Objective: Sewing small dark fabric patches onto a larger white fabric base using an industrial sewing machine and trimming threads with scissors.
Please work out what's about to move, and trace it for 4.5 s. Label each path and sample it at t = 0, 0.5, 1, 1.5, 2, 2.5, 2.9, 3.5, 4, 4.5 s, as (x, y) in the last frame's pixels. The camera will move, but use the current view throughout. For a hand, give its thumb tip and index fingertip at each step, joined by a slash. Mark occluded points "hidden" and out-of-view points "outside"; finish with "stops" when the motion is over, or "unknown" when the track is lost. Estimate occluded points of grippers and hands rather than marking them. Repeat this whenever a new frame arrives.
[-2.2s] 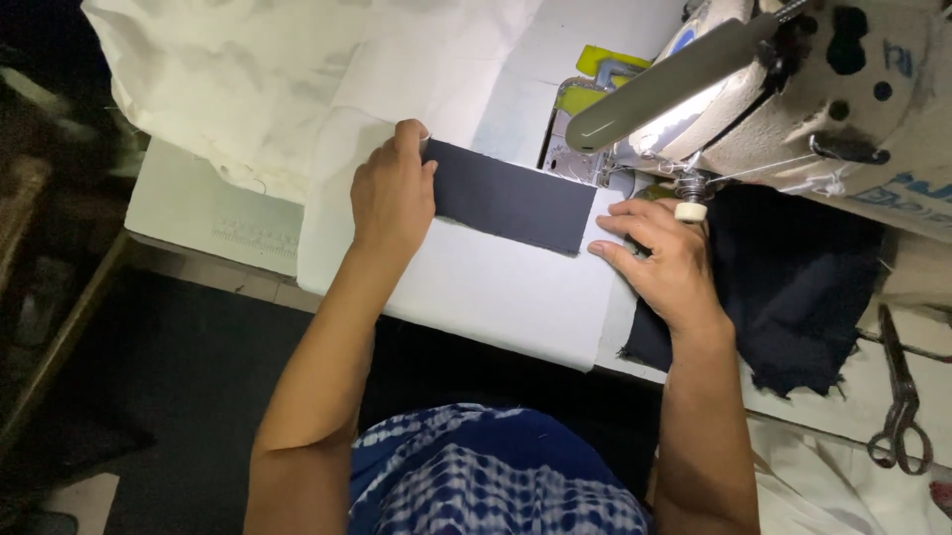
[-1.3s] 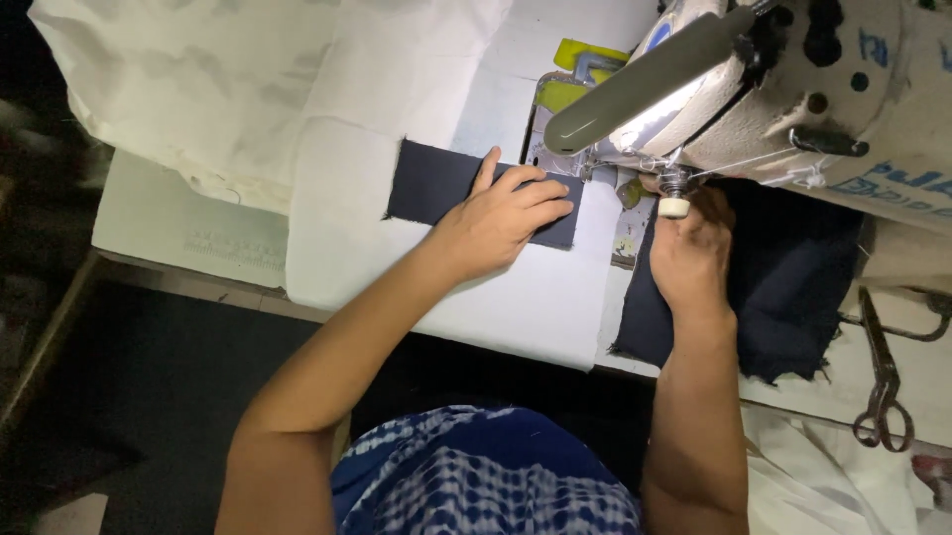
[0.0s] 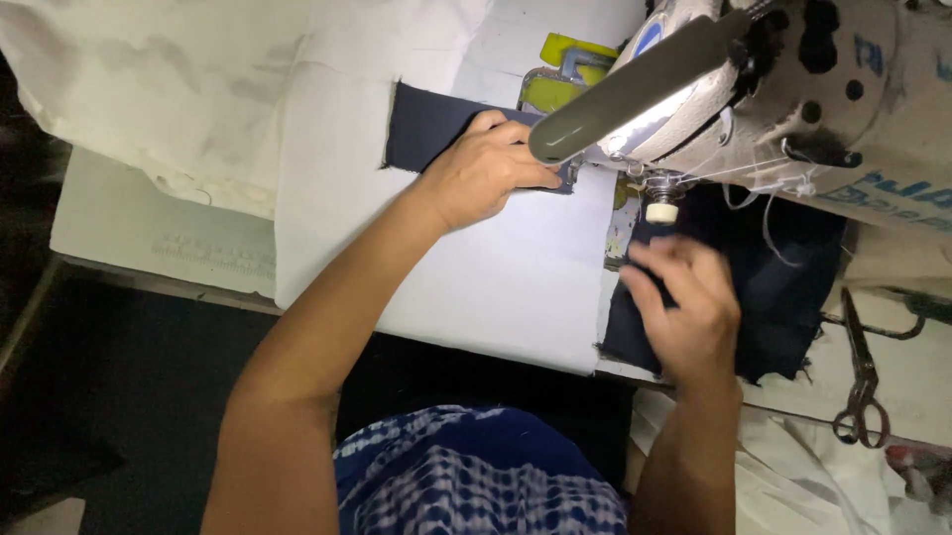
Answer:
dark rectangular fabric patch: (473, 137) (469, 157) (467, 192) (468, 179) stops
white fabric base panel: (446, 245) (446, 264) (435, 264) (436, 260) (423, 266) stops
white sewing thread: (714, 174) (714, 174) (714, 174) (629, 221) (700, 255) (675, 276) (721, 236) (602, 239) (599, 212) (579, 177)
left hand: (536, 169)/(552, 184) (521, 201)/(556, 211) (530, 229)/(561, 238) (540, 221)/(573, 221) (748, 182)/(718, 142) (683, 230)/(685, 230) (720, 179)/(699, 140) (554, 257)/(561, 236) (593, 173)/(586, 179) (558, 176)/(564, 175)
right hand: (620, 273)/(632, 254) (752, 317)/(755, 311) (616, 246)/(586, 223) (646, 230)/(623, 214) (678, 326)/(658, 308) (662, 322)/(652, 308) (710, 287)/(706, 265) (644, 246)/(616, 236) (598, 255)/(585, 249) (608, 195)/(613, 202)

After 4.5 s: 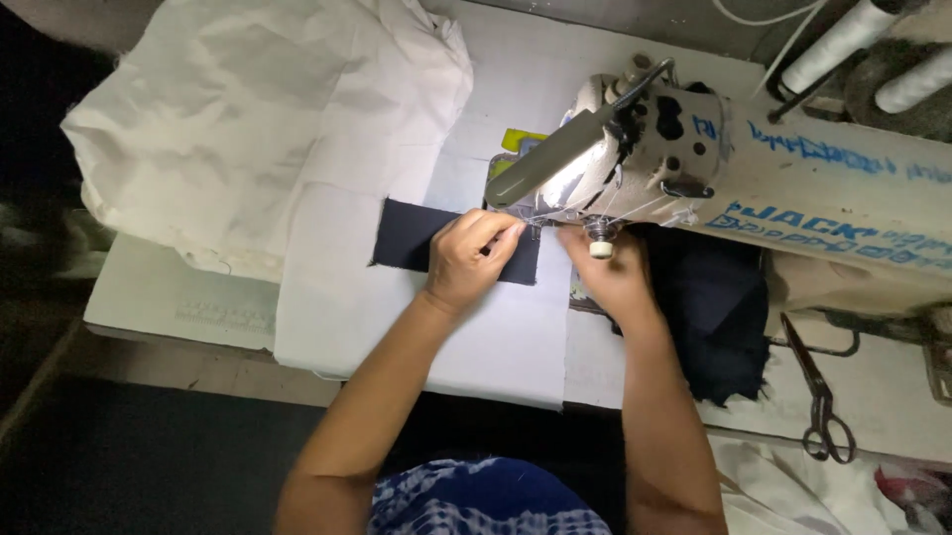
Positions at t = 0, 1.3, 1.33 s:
white sewing thread: (535, 224) (553, 278) (555, 277)
left hand: (520, 225)/(524, 224) (538, 337)/(550, 337) (538, 339)/(549, 337)
right hand: (564, 243)/(570, 249) (884, 416)/(914, 390) (892, 406)/(928, 379)

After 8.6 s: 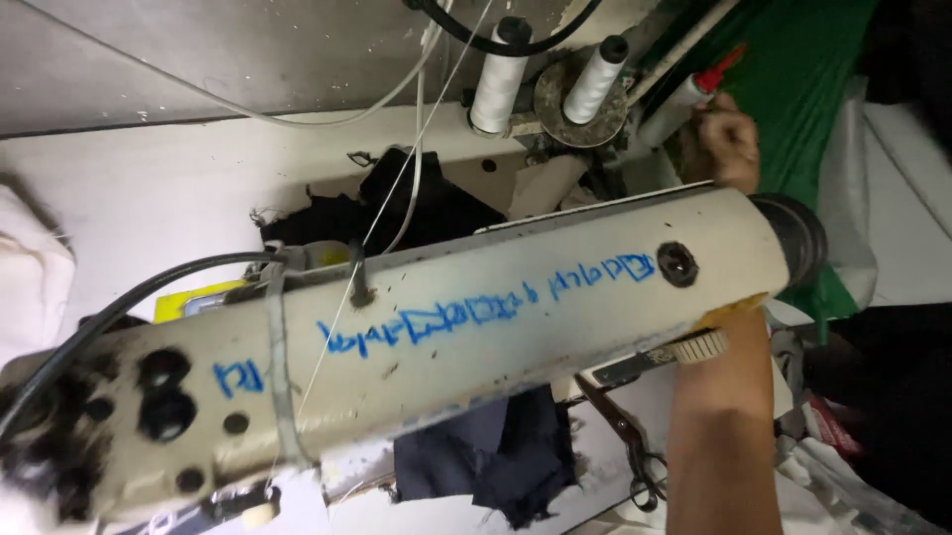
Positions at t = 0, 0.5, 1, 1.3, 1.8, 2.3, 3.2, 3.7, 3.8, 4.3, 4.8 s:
white sewing thread: hidden hidden (190, 480) (190, 490) (197, 484) (189, 493) (200, 496) (215, 498) (213, 494) outside outside
right hand: (705, 129)/(711, 133) (759, 259)/(749, 247) (734, 307)/(731, 300) (708, 290)/(706, 274) (711, 307)/(716, 305) (714, 297)/(714, 287) (737, 323)/(720, 312) (725, 311)/(709, 292) (725, 312)/(718, 306) (699, 310)/(716, 316) (649, 519)/(654, 494)

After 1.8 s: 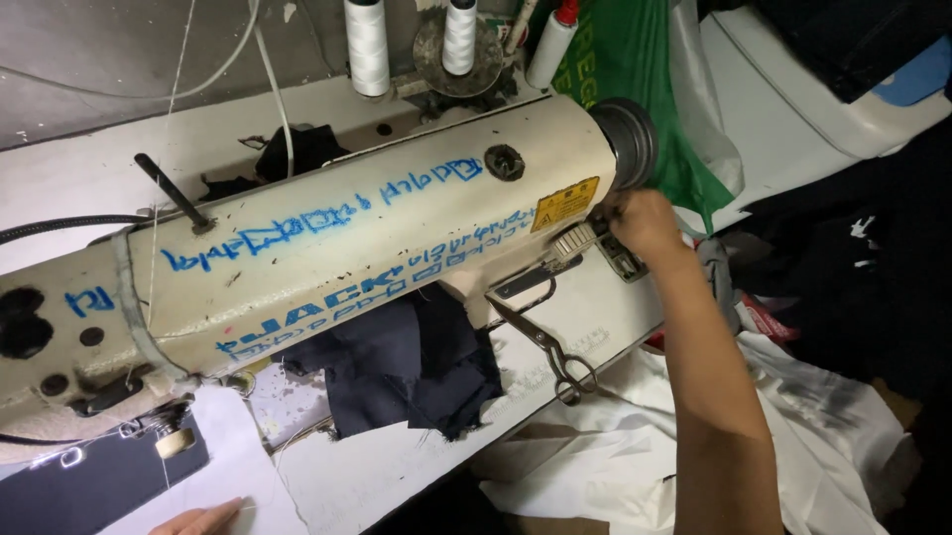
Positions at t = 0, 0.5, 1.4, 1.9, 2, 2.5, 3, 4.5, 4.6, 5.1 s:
dark metal scissors: (550, 346) (550, 346) (550, 346) (550, 346) (550, 346) (550, 346) (553, 352) (541, 399) (583, 371) (525, 328)
white sewing thread: (165, 473) (159, 481) (169, 480) (168, 464) (166, 461) (145, 477) (144, 495) (121, 440) (135, 426) (140, 420)
left hand: (191, 527)/(208, 493) (192, 526)/(212, 493) (229, 534)/(248, 501) outside/(239, 506) outside/(242, 504) outside/(212, 533) outside (145, 468)/(142, 472) (143, 446)/(155, 443) (132, 431)/(146, 429)
right hand: (616, 220)/(620, 218) (616, 210)/(615, 202) (627, 224)/(614, 219) (620, 218)/(605, 204) (618, 218)/(612, 214) (605, 226)/(622, 228) (568, 404)/(571, 383) (546, 452)/(546, 437) (595, 421)/(599, 394) (536, 351)/(528, 351)

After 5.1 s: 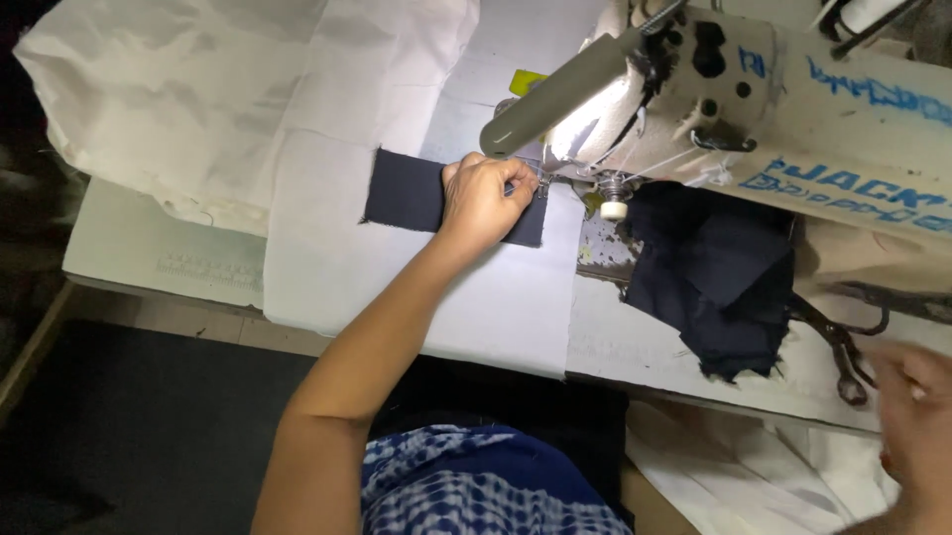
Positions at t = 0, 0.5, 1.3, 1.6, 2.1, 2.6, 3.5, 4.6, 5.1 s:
white sewing thread: (538, 178) (543, 182) hidden hidden hidden (553, 194) (545, 195) (551, 186) (555, 187)
left hand: (532, 182)/(533, 188) (530, 181)/(522, 191) (532, 175)/(517, 189) (534, 175)/(519, 189) (529, 172)/(520, 186) (551, 192)/(534, 185) (537, 201)/(526, 186) (538, 177)/(518, 188) (536, 176)/(516, 191)
right hand: (879, 358)/(866, 353) (584, 194)/(564, 193) (570, 180)/(569, 176) (566, 178)/(570, 175) (545, 180)/(560, 176) (544, 178)/(560, 185) (541, 181)/(558, 182) (552, 184)/(558, 184) (569, 196)/(577, 190)

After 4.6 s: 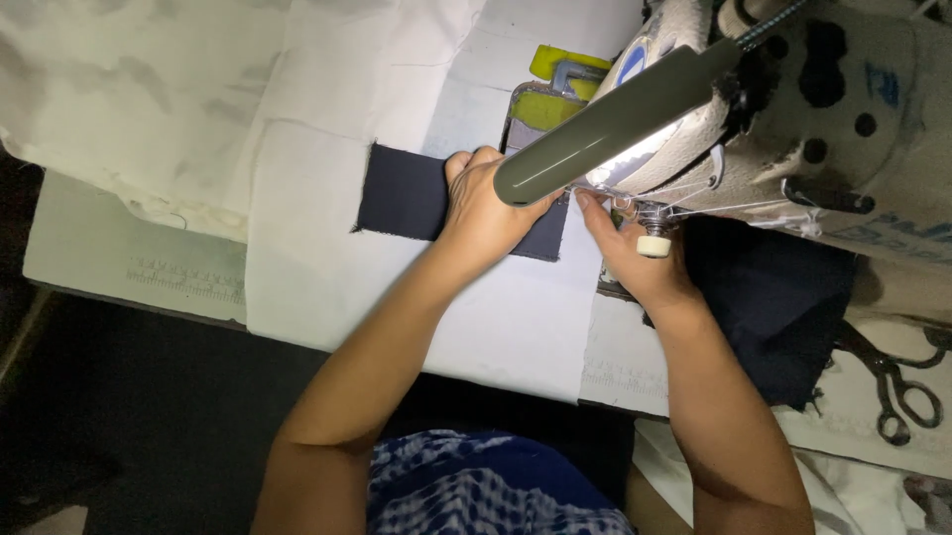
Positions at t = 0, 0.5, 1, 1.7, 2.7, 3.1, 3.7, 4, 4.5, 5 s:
dark rectangular fabric patch: (451, 201) (451, 201) (451, 201) (451, 201) (453, 202) (450, 207) (446, 207) (452, 163) (449, 158) (497, 291)
white fabric base panel: (416, 279) (416, 279) (416, 279) (416, 279) (416, 281) (410, 288) (411, 296) (421, 278) (431, 281) (613, 353)
white sewing thread: (571, 192) (575, 190) (573, 191) hidden (627, 214) (635, 272) (598, 312) (716, 200) stops
left hand: (558, 188)/(533, 199) (555, 185)/(531, 201) (553, 184)/(534, 200) (552, 183)/(537, 198) (513, 164)/(531, 159) (526, 231)/(539, 236) (509, 242)/(532, 253) (492, 194)/(540, 219) (515, 173)/(539, 175) (529, 229)/(496, 213)
right hand: (573, 197)/(580, 193) (592, 206)/(601, 197) (603, 217)/(614, 206) (624, 224)/(637, 210) (677, 229)/(687, 216) (694, 297)/(697, 296) (633, 381)/(638, 374) (637, 401)/(640, 393) (528, 464)/(515, 418) (832, 527)/(879, 452)

